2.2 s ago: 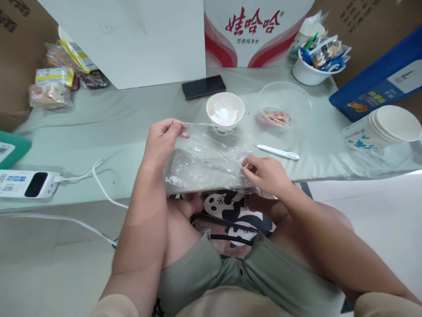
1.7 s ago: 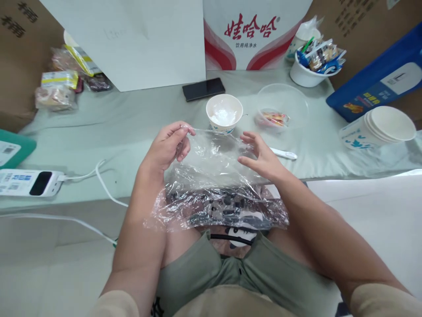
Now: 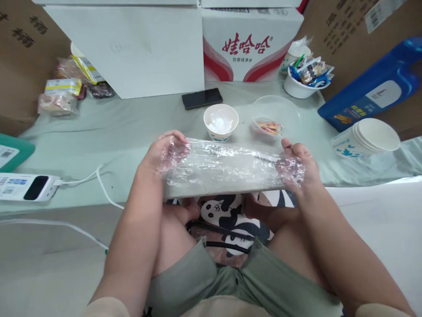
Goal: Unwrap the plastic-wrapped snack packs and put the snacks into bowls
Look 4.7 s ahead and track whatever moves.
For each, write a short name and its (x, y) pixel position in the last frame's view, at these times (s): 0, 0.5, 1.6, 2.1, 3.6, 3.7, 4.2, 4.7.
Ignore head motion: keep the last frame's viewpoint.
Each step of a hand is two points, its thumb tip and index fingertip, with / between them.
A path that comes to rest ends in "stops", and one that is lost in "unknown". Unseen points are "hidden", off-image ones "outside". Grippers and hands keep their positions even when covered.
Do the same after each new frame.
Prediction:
clear plastic wrap sheet: (231, 165) (223, 163) (236, 149) (234, 178) (236, 166) (237, 167) (236, 166) (232, 163)
left hand: (183, 134)/(180, 140) (198, 157)/(195, 139) (224, 147)/(203, 116) (225, 143)/(209, 130) (227, 157)/(220, 142) (230, 158)/(222, 144) (227, 160)/(226, 151) (222, 166)/(217, 155)
right hand: (285, 149)/(297, 159) (266, 165)/(267, 175) (257, 158)/(268, 129) (250, 158)/(245, 149) (245, 161)/(251, 159) (247, 158)/(253, 153) (247, 166)/(244, 159) (249, 162)/(254, 152)

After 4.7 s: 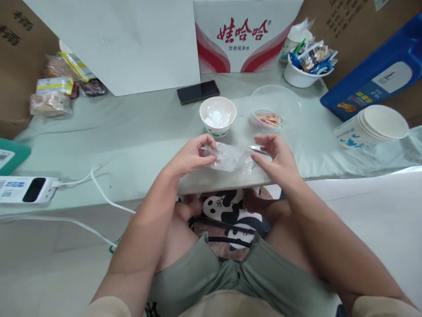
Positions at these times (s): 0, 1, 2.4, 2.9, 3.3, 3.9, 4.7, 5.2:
yellow snack pack with black band: (76, 66) (76, 66) (76, 66) (81, 75) (84, 84) (90, 96) (134, 104) (150, 80)
dark brown snack pack: (93, 87) (93, 87) (93, 87) (93, 87) (93, 101) hidden hidden (153, 113)
orange and gold snack pack: hidden hidden outside (36, 74) (62, 74) (60, 107) (123, 120) (123, 120)
snack pack with yellow and white label: (55, 86) (55, 86) (55, 86) (55, 86) (55, 95) (58, 135) (103, 142) (103, 142)
beige biscuit pack: (50, 104) (50, 104) (50, 104) (50, 104) (50, 104) (65, 156) (80, 164) (80, 164)
left hand: (219, 161)/(214, 150) (233, 166)/(229, 160) (89, 129)/(93, 136) (65, 127)/(72, 139) (67, 126)/(73, 137) (53, 139)/(57, 150) (111, 137)/(107, 142) (117, 125)/(119, 135)
right hand: (247, 157)/(252, 145) (235, 169)/(241, 169) (91, 104)/(98, 103) (8, 83)/(18, 64) (39, 99)/(64, 88) (43, 139)/(69, 127) (120, 121)/(122, 117) (132, 73)/(129, 66)

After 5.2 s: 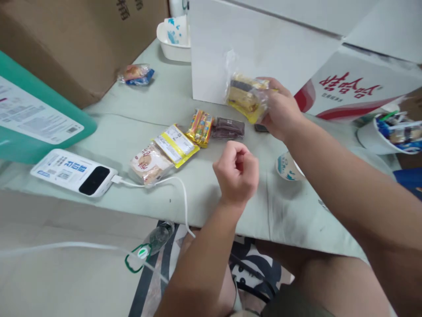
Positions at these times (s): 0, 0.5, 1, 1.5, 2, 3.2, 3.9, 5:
clear plastic wrap sheet: (237, 84) (345, 212) (329, 207) (328, 215) (310, 214) (309, 214) (316, 212) (308, 193)
yellow snack pack with black band: (247, 97) (320, 192) (325, 211) (319, 216) (303, 214) (301, 218) (307, 212) (295, 205)
white utility knife: (343, 214) (343, 214) (343, 214) (343, 214) (345, 210) (365, 210) (371, 205) (371, 205)
left hand: (250, 151)/(247, 161) (310, 179)/(303, 168) (313, 204)/(323, 204) (326, 224)/(313, 222) (310, 216)/(303, 200) (301, 216)/(293, 199) (271, 193)/(269, 188) (300, 157)/(283, 170)
right hand: (256, 93)/(252, 83) (367, 212)/(337, 179) (330, 229)/(322, 231) (353, 231)/(338, 223) (351, 220)/(345, 216) (369, 228)/(369, 207) (366, 231)/(353, 219) (301, 222)/(300, 208)

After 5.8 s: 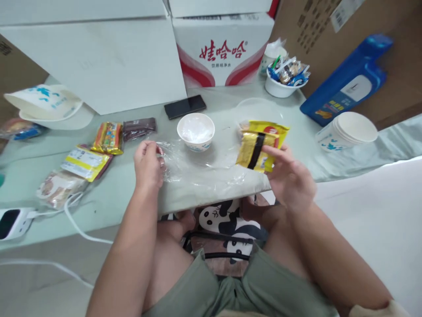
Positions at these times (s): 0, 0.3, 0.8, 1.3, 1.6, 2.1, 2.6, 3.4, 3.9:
clear plastic wrap sheet: (201, 172) (205, 170) (196, 182) (200, 163) (201, 164) (205, 176) (212, 167) (223, 176) (210, 180)
yellow snack pack with black band: (261, 146) (270, 107) (257, 124) stops
left hand: (158, 145)/(157, 149) (170, 143)/(167, 151) (166, 150)/(162, 158) (150, 139)/(150, 153) (133, 141)/(142, 140) (176, 147)/(170, 150) (179, 157)/(172, 151) (173, 156)/(172, 158) (181, 170)/(186, 151)
right hand: (291, 158)/(258, 148) (272, 116)/(267, 121) (221, 172)/(218, 149) (241, 154)/(251, 139) (251, 145)/(260, 148) (240, 163)/(244, 153) (252, 152)/(254, 152) (258, 163)/(260, 166) (274, 162)/(275, 148)

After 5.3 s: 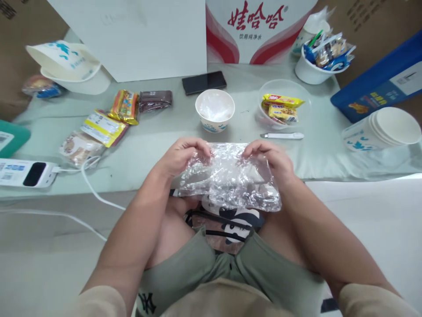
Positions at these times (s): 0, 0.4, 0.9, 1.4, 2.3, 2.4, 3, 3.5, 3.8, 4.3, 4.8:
clear plastic wrap sheet: (229, 176) (223, 153) (223, 155) (223, 158) (230, 150) (230, 152) hidden hidden hidden hidden hidden
left hand: (208, 153)/(206, 158) (211, 147)/(198, 135) (214, 156)/(219, 153) (202, 146)/(201, 142) (230, 154)/(227, 153) (230, 156)/(227, 155) (194, 125)/(191, 130) (184, 122)/(182, 129) (180, 123)/(177, 130) (199, 131)/(197, 132) (209, 128)/(202, 112)
right hand: (250, 152)/(246, 158) (234, 158)/(239, 141) (229, 161)/(227, 151) (243, 155)/(240, 152) (234, 153)/(239, 140) (232, 156)/(236, 145) (201, 104)/(209, 101) unknown

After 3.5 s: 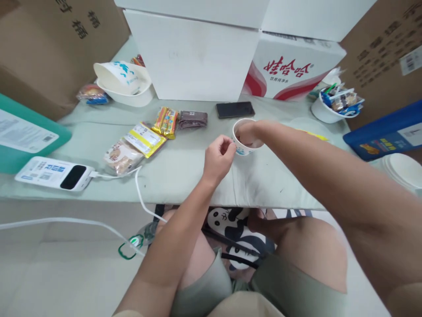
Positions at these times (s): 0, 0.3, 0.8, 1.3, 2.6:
left hand: (235, 144)/(233, 151) (230, 145)/(228, 151) (242, 153)/(240, 154) (245, 150)/(241, 135) (243, 135)/(238, 143)

